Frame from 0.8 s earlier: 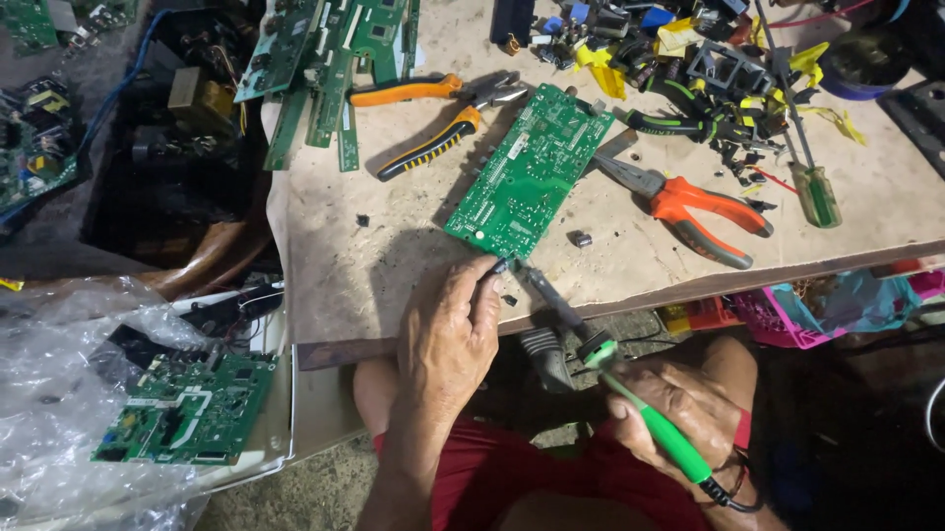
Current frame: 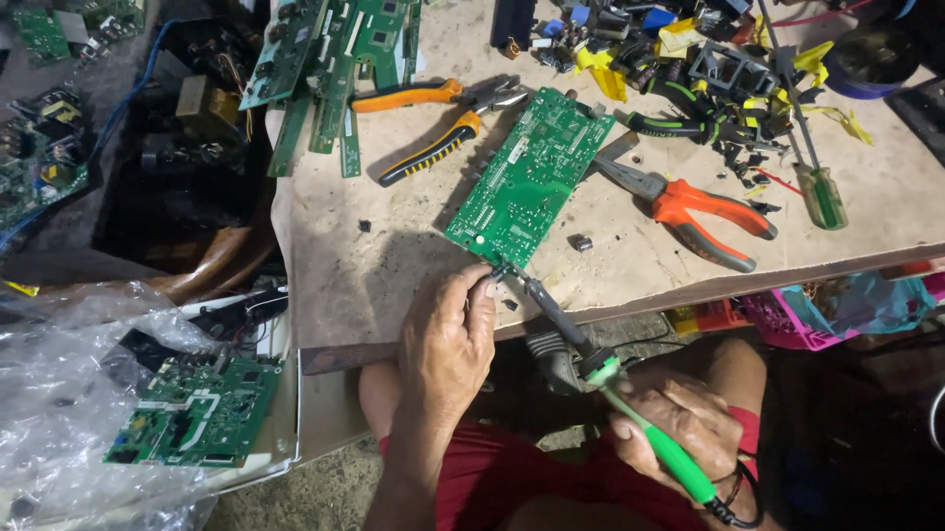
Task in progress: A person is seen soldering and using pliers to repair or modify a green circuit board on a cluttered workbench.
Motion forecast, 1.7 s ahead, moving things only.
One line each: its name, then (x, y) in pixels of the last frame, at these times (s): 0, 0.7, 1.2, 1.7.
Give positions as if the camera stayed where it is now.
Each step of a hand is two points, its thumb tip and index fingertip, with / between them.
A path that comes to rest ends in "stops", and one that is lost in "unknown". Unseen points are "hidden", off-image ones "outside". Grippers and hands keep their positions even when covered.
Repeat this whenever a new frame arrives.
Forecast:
right hand: (619, 416)/(629, 401) (615, 408)/(630, 404) (616, 400)/(622, 382) (615, 412)/(623, 396)

